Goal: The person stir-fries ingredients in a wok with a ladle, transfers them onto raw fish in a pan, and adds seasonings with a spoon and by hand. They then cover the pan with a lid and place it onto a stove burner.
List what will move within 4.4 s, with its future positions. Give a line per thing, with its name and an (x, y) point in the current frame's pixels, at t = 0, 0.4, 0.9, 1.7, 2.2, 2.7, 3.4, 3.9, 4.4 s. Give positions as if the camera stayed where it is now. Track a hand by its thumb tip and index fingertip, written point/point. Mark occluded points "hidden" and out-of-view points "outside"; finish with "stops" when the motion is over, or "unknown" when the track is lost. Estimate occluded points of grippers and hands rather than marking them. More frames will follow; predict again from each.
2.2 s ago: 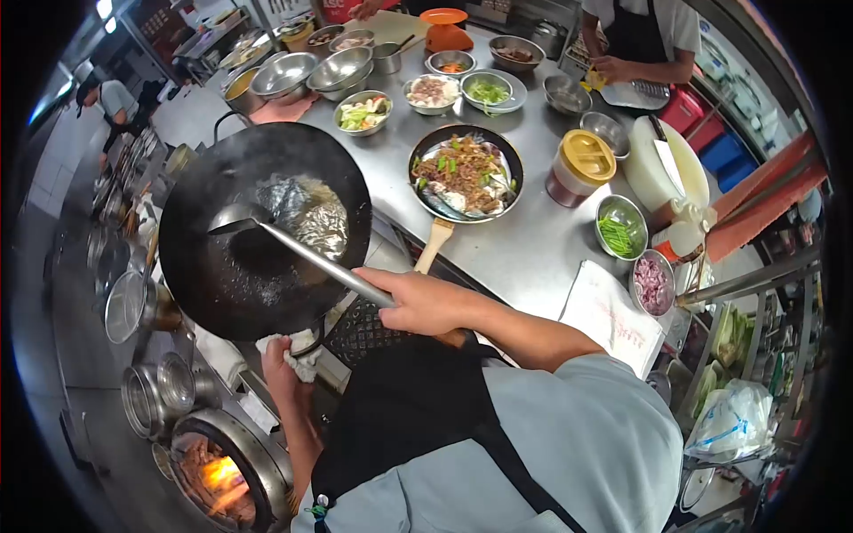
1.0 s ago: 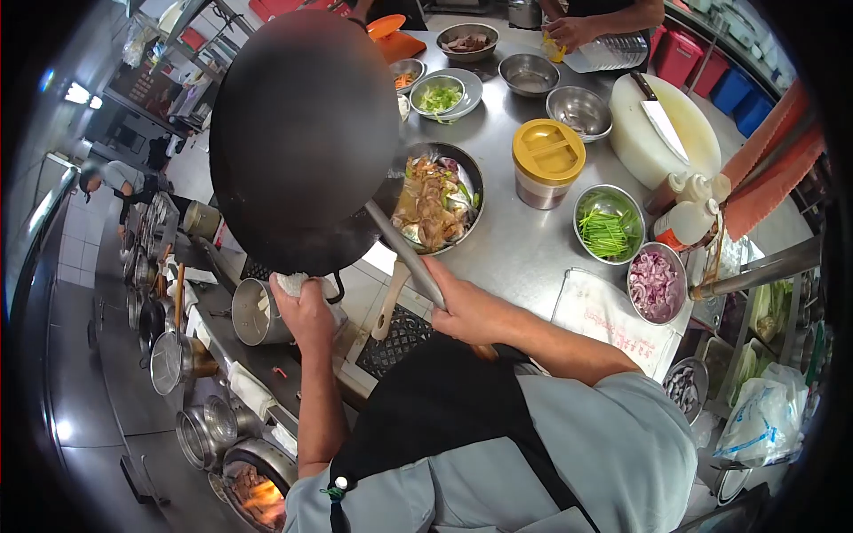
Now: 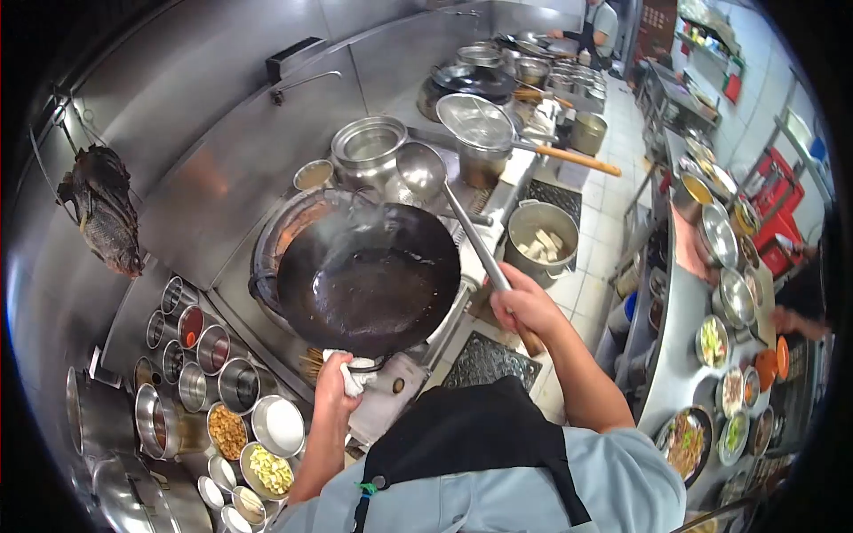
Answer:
large black wok: (369, 277) (337, 226) (329, 224) (329, 224) hidden hidden hidden hidden hidden
long steel ladle: (469, 233) (394, 135) (388, 137) (488, 252) (714, 433) (743, 496) (749, 487) (752, 489) (719, 521)
white hand cloth: (352, 373) (369, 316) (326, 358) hidden hidden hidden hidden hidden hidden
small steel bowl: (733, 492) (733, 492) (733, 492) (733, 492) (733, 492) (733, 492) (734, 491) (739, 485) (730, 459)
left hand: (350, 354)/(351, 351) (359, 303)/(359, 304) (336, 344)/(328, 350) (425, 348)/(409, 347) (694, 420)/(692, 418) (727, 491)/(722, 487) (732, 485)/(730, 483) (738, 478)/(736, 477) (733, 443)/(730, 444)
right hand: (498, 299)/(484, 269) (402, 158)/(403, 159) (404, 138)/(397, 143) (503, 310)/(503, 293) (659, 511)/(683, 487) outside outside/(717, 526) outside/(718, 530) outside

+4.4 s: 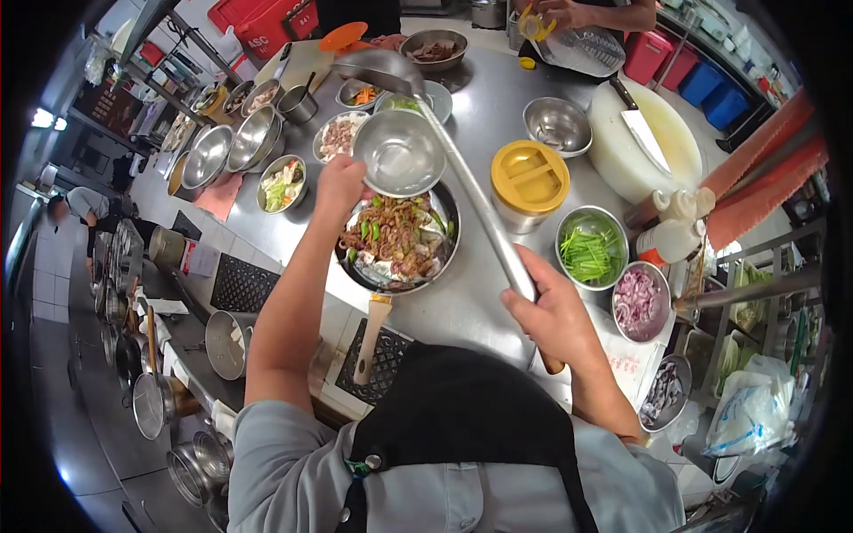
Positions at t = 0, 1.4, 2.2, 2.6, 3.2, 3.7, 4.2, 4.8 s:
long steel ladle: (469, 187) (456, 328) (473, 341) (482, 340) (486, 321) (475, 295) (494, 278) (415, 297)
small steel bowl: (399, 153) (322, 212) (370, 220) (382, 192) (356, 175) (357, 173) (483, 135) (483, 135)
left hand: (364, 163)/(364, 169) (300, 231)/(295, 243) (336, 243)/(332, 252) (349, 213)/(345, 221) (331, 199)/(327, 203) (324, 199)/(323, 200) (358, 139)/(362, 142) (309, 334)/(315, 333)
right hand: (506, 298)/(511, 255) (469, 420)/(471, 385) (475, 433)/(480, 397) (481, 436)/(486, 400) (484, 420)/(489, 386) (478, 404)/(490, 363) (514, 380)/(523, 337) (468, 379)/(469, 338)

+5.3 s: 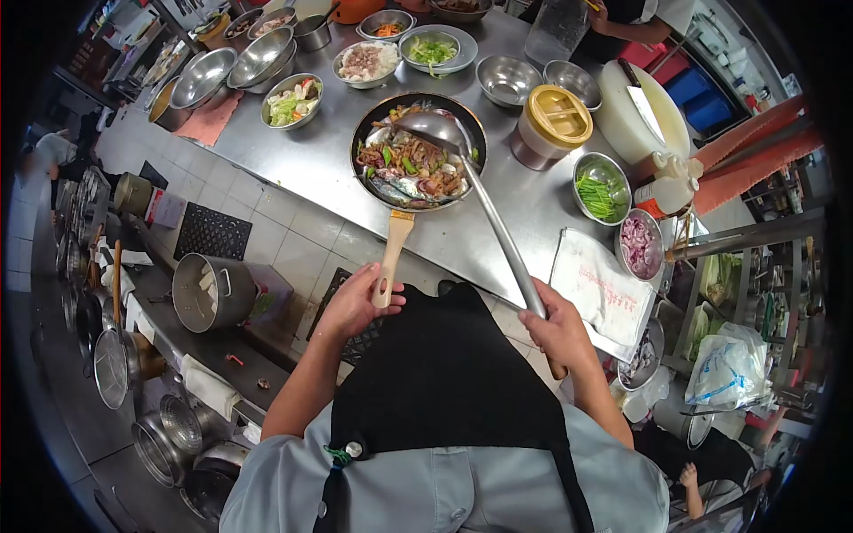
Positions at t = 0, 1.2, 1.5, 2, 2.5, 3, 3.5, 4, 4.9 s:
large black wok: (213, 490) (213, 490) (213, 490) (213, 490) (213, 490) (213, 490) (213, 490) (213, 490) (235, 527)
long steel ladle: (496, 220) (493, 169) (463, 138) (222, 344) (179, 483) (186, 495) (188, 485) (163, 463) (188, 448)
white hand cloth: hidden hidden hidden (355, 503) (355, 503) (364, 509) (372, 526) (291, 486) (293, 518)
wooden-handled frying pan of fish: (418, 152) (422, 150) (419, 151) (393, 145) stops
left hand: (374, 264)/(390, 273) (392, 262)/(402, 272) (376, 265)/(393, 275) (335, 415)/(347, 405) (355, 505)/(356, 493) (337, 529)/(348, 532) outside (275, 512)/(265, 497) (269, 515)/(270, 519)
right hand: (521, 318)/(522, 282) (537, 248)/(519, 225) (525, 227)/(500, 207) (312, 373)/(292, 356) (199, 474)/(201, 472) (189, 481)/(193, 481) (189, 468)/(192, 468) (164, 442)/(169, 443) (186, 436)/(196, 443)

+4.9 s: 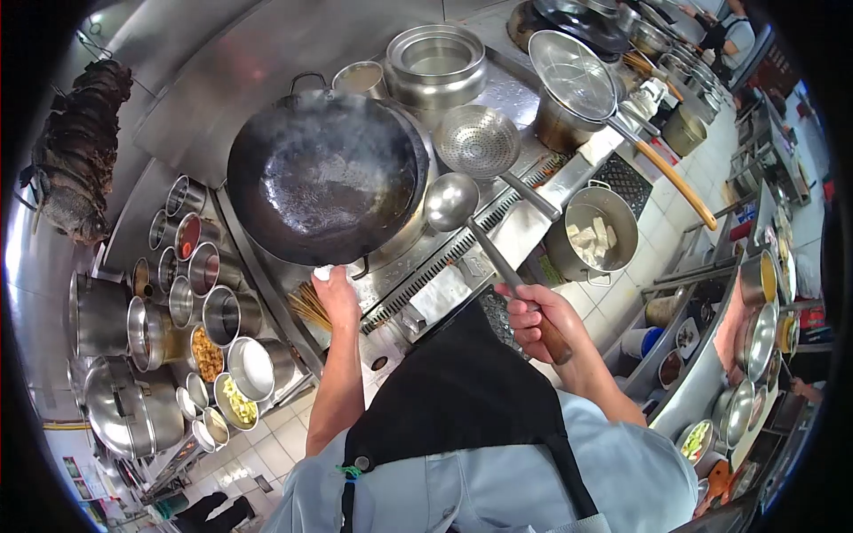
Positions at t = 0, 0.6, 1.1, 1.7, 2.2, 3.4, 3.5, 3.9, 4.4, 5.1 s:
large black wok: (323, 177) (334, 160) (337, 177) (343, 167) (352, 172) (337, 177) stops
long steel ladle: (497, 263) (505, 261) (529, 347) outside outside (479, 186) (470, 148) (461, 54) (440, 51) (396, 201)
white hand cloth: (324, 273) (334, 275) (345, 266) (349, 235) (348, 244) (335, 362) (338, 361) (333, 368) (342, 376) (342, 376)
left hand: (340, 267)/(332, 257) (350, 268)/(337, 260) (340, 255)/(338, 247) (343, 228)/(346, 232) (343, 243)/(343, 243) (342, 357)/(329, 355) (350, 359)/(333, 357) (333, 368)/(320, 368) (413, 416)/(413, 424) (479, 438)/(484, 438)
right hand: (522, 287)/(504, 289) (524, 287)/(501, 289) (543, 355)/(517, 345) outside outside (486, 215)/(486, 207) (477, 178)/(476, 178) (454, 78)/(457, 81) (485, 60)/(460, 68) (432, 197)/(415, 180)

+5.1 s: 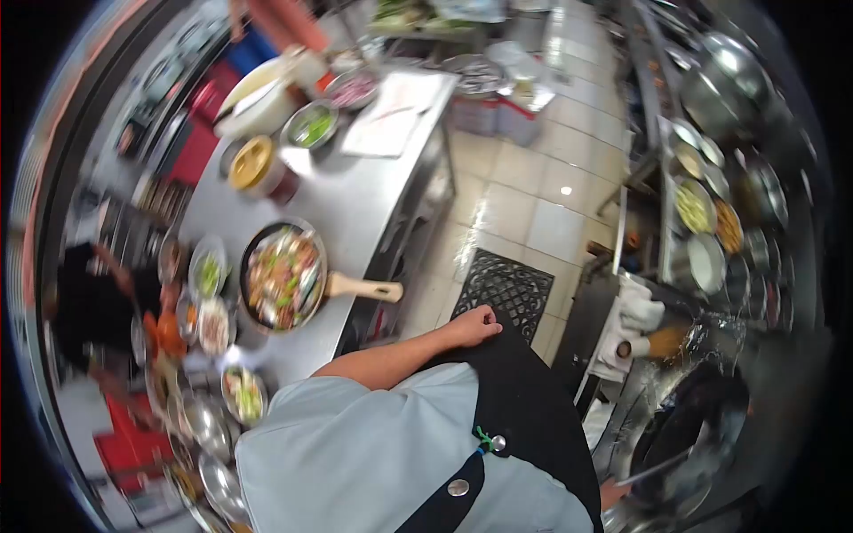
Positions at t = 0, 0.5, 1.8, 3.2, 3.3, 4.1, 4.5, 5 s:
long steel ladle: (656, 469) hidden hidden (690, 449) (690, 449) (690, 449) (690, 449) hidden
wooden-handled frying pan of fish: (283, 276) (283, 276) (353, 182) (334, 223) (328, 226) (323, 220) (325, 227) (332, 220)
small metal spoon: hidden hidden hidden (703, 165) (700, 167) (726, 188) (730, 190) (582, 133)
left hand: (500, 330)/(490, 327) (375, 355)/(379, 356) (430, 233)/(441, 226) (397, 240)/(415, 245) (389, 243)/(406, 249) (393, 237)/(400, 242) (393, 237)/(400, 241) (401, 255)/(411, 255)
right hand: (621, 476)/(636, 477) (419, 301)/(420, 277) (435, 240)/(427, 235) (722, 184)/(719, 184) (720, 173)/(717, 174) (738, 199)/(732, 196) (744, 209)/(739, 204) (623, 126)/(611, 125)

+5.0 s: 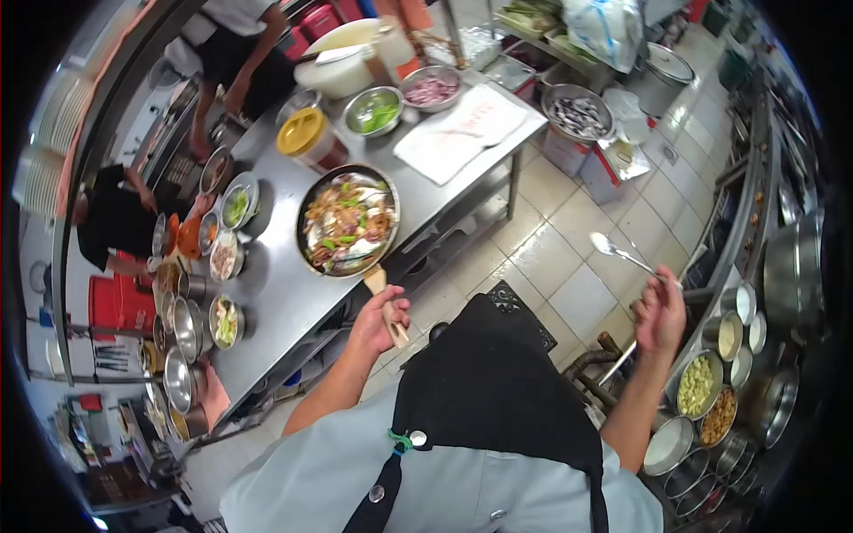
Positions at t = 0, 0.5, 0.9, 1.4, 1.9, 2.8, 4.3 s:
wooden-handled frying pan of fish: (348, 221) (333, 231) (332, 234) (330, 236) (331, 235) (332, 237) (356, 234)
small metal spoon: (629, 259) (368, 180) (344, 171) (321, 197) (320, 239) (371, 240) (753, 377)
left hand: (388, 288)/(398, 291) (351, 312)/(363, 316) (343, 316)/(354, 322) (343, 316)/(355, 323) (343, 316)/(354, 323) (344, 317)/(352, 323) (368, 289)/(380, 298)
right hand: (674, 278)/(663, 268) (398, 163)/(387, 167) (356, 159)/(350, 162) (329, 183)/(325, 187) (330, 220)/(325, 227) (384, 226)/(376, 231) (758, 402)/(755, 392)

